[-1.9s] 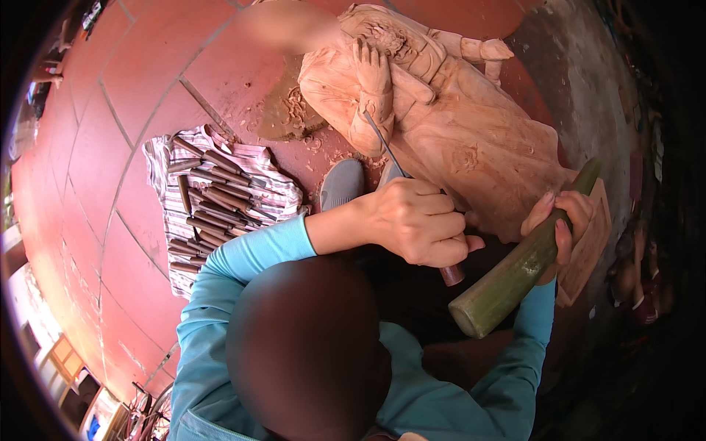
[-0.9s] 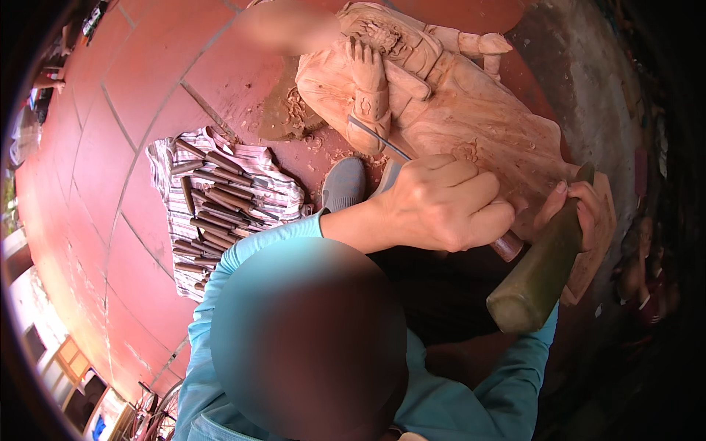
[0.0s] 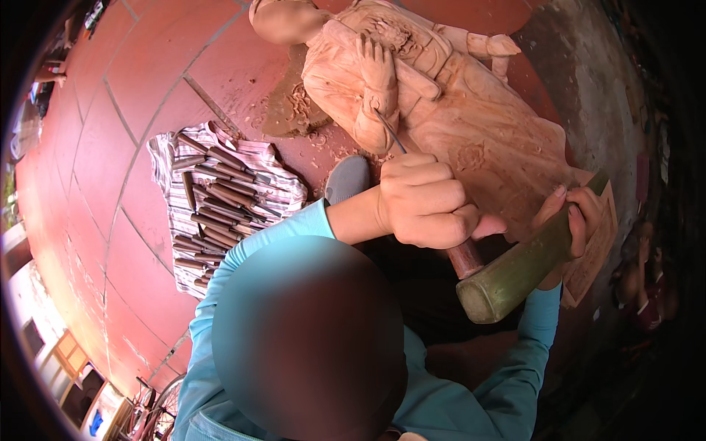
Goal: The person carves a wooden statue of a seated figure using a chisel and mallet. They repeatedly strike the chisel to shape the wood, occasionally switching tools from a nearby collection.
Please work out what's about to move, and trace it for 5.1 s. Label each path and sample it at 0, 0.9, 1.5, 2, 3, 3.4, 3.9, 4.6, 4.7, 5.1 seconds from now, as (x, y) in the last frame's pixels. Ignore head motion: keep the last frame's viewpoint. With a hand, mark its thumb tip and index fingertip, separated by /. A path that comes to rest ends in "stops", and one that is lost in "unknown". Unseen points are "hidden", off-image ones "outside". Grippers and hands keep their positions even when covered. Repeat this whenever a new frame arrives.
narrow chisel with brown wooden handle: (418, 182) (437, 179) (436, 173) (429, 176) (451, 148) (441, 166) (433, 167) (363, 173) (339, 172) (362, 162)
long green mallet: (534, 256) (545, 262) (547, 264) (533, 254) (559, 226) (555, 253) (558, 260) (524, 223) (530, 224) (511, 178)
left hand: (487, 226)/(461, 214) (507, 208)/(476, 216) (505, 206)/(473, 213) (501, 211)/(470, 212) (520, 163)/(485, 167) (517, 192)/(476, 198) (507, 194)/(481, 192) (425, 183)/(438, 148) (389, 157)/(405, 111) (371, 163)/(379, 112)
right hand: (565, 189)/(579, 215) (560, 185)/(575, 215) (562, 189)/(577, 220) (559, 186)/(572, 210) (563, 172)/(582, 181) (559, 181)/(579, 197) (561, 182)/(581, 202) (547, 206)/(562, 201) (535, 203)/(557, 196) (498, 168)/(498, 151)

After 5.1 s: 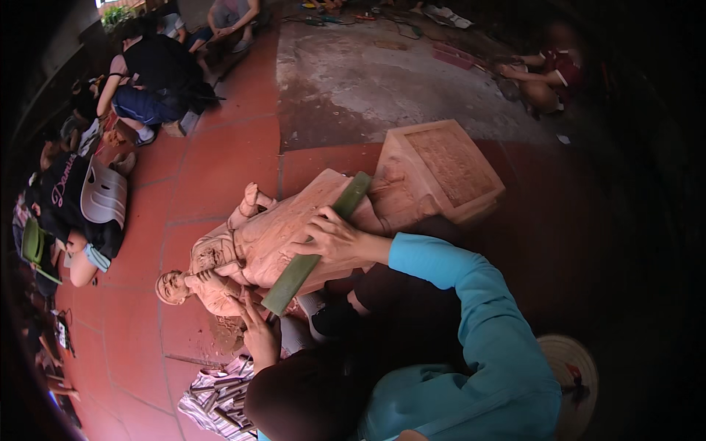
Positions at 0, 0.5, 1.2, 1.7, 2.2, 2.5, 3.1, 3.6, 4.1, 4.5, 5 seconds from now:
narrow chisel with brown wooden handle: (268, 322) (249, 329) (192, 339) (200, 331) (206, 325) (207, 324) (208, 323) (200, 329) (197, 322) (205, 339) (199, 323)
long green mallet: (320, 243) (321, 242) (322, 247) (324, 250) (209, 263) (168, 312) (148, 334) (146, 330) (135, 322) (149, 320) (149, 316)
left hand: (276, 318)/(245, 294) (261, 327)/(257, 317) (165, 332)/(176, 329) (190, 334)/(185, 329) (197, 327)/(190, 330) (207, 330)/(200, 325) (201, 325)/(191, 321) (196, 325)/(188, 321) (194, 319)/(182, 321) (196, 338)/(185, 341) (193, 322)/(176, 318)
right hand: (312, 247)/(291, 247) (313, 252)/(297, 248) (314, 248)/(305, 246) (323, 246)/(305, 241) (230, 257)/(182, 261) (177, 307)/(144, 302) (148, 328)/(136, 326) (141, 311)/(129, 314) (143, 310)/(131, 314) (152, 316)/(140, 319) (156, 315)/(144, 319)

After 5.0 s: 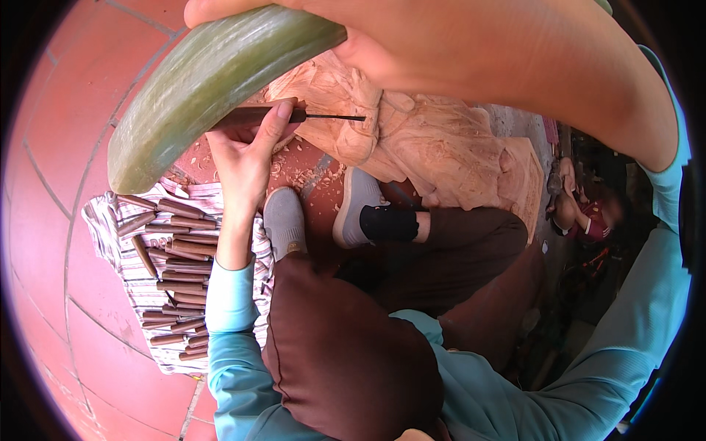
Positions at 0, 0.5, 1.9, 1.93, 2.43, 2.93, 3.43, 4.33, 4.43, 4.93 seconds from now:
narrow chisel with brown wooden handle: (282, 114) (279, 114) (287, 107) (287, 108) (284, 119) (284, 103) (287, 103) (281, 120) (282, 120) (283, 144)
long green mallet: (309, 28) (231, 10) (302, 15) (300, 14) (337, 36) (275, 24) (246, 30) (301, 31) (314, 30) (258, 82)
left hand: (281, 106)/(236, 77) (285, 109)/(237, 75) (306, 103)/(277, 71) (306, 105)/(279, 75) (286, 113)/(253, 84) (300, 100)/(247, 50) (307, 95)/(259, 49) (289, 117)/(260, 88) (291, 116)/(246, 80) (288, 139)/(287, 124)
right hand: (326, 46)/(288, 20) (332, 46)/(291, 22) (326, 46)/(282, 21) (325, 47)/(281, 22) (319, 57)/(273, 34) (322, 54)/(276, 30) (332, 56)/(285, 31) (335, 56)/(287, 31) (334, 55)/(286, 30) (335, 48)/(285, 24)

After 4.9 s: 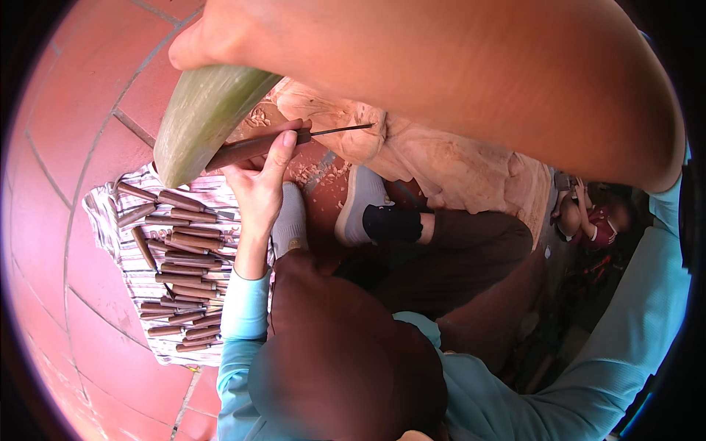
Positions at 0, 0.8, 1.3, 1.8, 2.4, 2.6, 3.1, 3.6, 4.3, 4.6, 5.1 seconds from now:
narrow chisel with brown wooden handle: (285, 140) (289, 137) (278, 167) (289, 180) (274, 191) (270, 193) (262, 199) (277, 190) (284, 136) (290, 137) (290, 151)
long green mallet: (254, 77) (328, 73) (240, 153) (242, 160) (299, 147) (277, 168) (225, 203) (271, 156) (270, 86) (259, 104) (317, 105)
left hand: (289, 136)/(290, 119) (280, 128)/(229, 106) (296, 162)/(270, 138) (310, 166)/(277, 139) (282, 168)/(278, 158) (287, 171)/(285, 165) (302, 176)/(281, 156) (288, 168)/(262, 148) (285, 133)/(270, 115) (293, 132)/(277, 113) (286, 153)/(247, 128)
right hand: (340, 41)/(284, 14) (355, 40)/(297, 9) (357, 35)/(291, 1) (353, 31)/outside (370, 35)/outside (375, 37)/outside (373, 43)/(301, 4) (377, 44)/(308, 6) (386, 43)/(314, 2) stops

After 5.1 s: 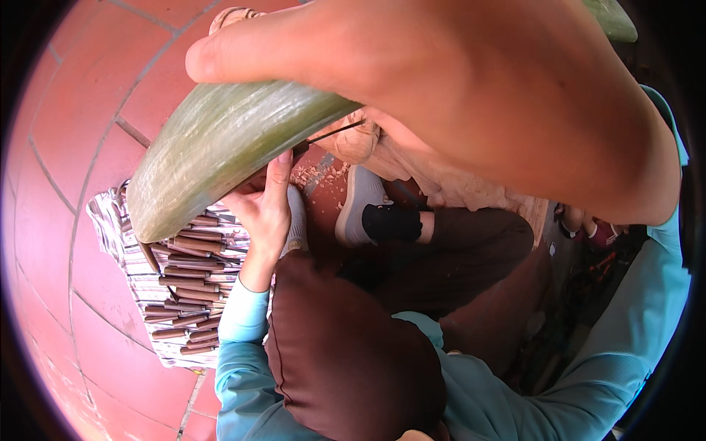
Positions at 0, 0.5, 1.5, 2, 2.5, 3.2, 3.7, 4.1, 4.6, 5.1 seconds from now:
narrow chisel with brown wooden handle: (286, 153) (287, 137) (290, 103) (298, 174) (291, 179) (282, 187) hidden hidden hidden (289, 137)
long green mallet: (303, 105) (326, 98) (329, 11) (353, 99) (371, 82) (355, 107) (320, 144) (360, 129) (359, 116) (332, 65)
left hand: (281, 155)/(243, 131) (282, 144)/(246, 123) (304, 99)/(248, 51) (296, 165)/(227, 151) (293, 143)/(277, 125) (320, 156)/(305, 129) (307, 167)/(288, 145) (272, 165)/(259, 150) (269, 153)/(262, 147) (296, 136)/(282, 111)
right hand: (370, 43)/(294, 7) (380, 48)/(304, 8) (406, 51)/(335, 3) (401, 51)/(327, 3) (416, 53)/(343, 1) (430, 58)/(358, 2) (428, 60)/(355, 2) (432, 60)/(356, 3) (443, 66)/(377, 8) (443, 72)/(375, 11)

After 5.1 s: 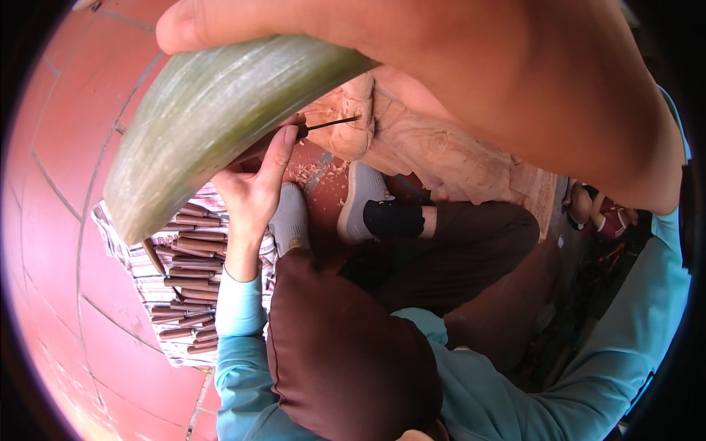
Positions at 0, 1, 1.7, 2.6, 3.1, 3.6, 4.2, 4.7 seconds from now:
narrow chisel with brown wooden handle: (280, 137) hidden hidden hidden hidden (444, 162) (433, 153) (429, 153)
long green mallet: (309, 64) (286, 127) (178, 224) (374, 118) (421, 112) (532, 166) (554, 198) (535, 200)
left hand: (288, 136)/(273, 112) (273, 164)/(260, 148) (294, 178)/(262, 164) (269, 164)/(241, 146) (347, 185)/(345, 150) (499, 220)/(493, 194) (497, 208)/(496, 167) (486, 202)/(490, 167)
right hand: (428, 63)/(346, 5) (431, 70)/(343, 13) (421, 71)/(319, 16) (470, 82)/(395, 11) (513, 120)/(486, 51) (518, 180)/(533, 144) (515, 168)/(520, 161) (507, 157)/(528, 152)

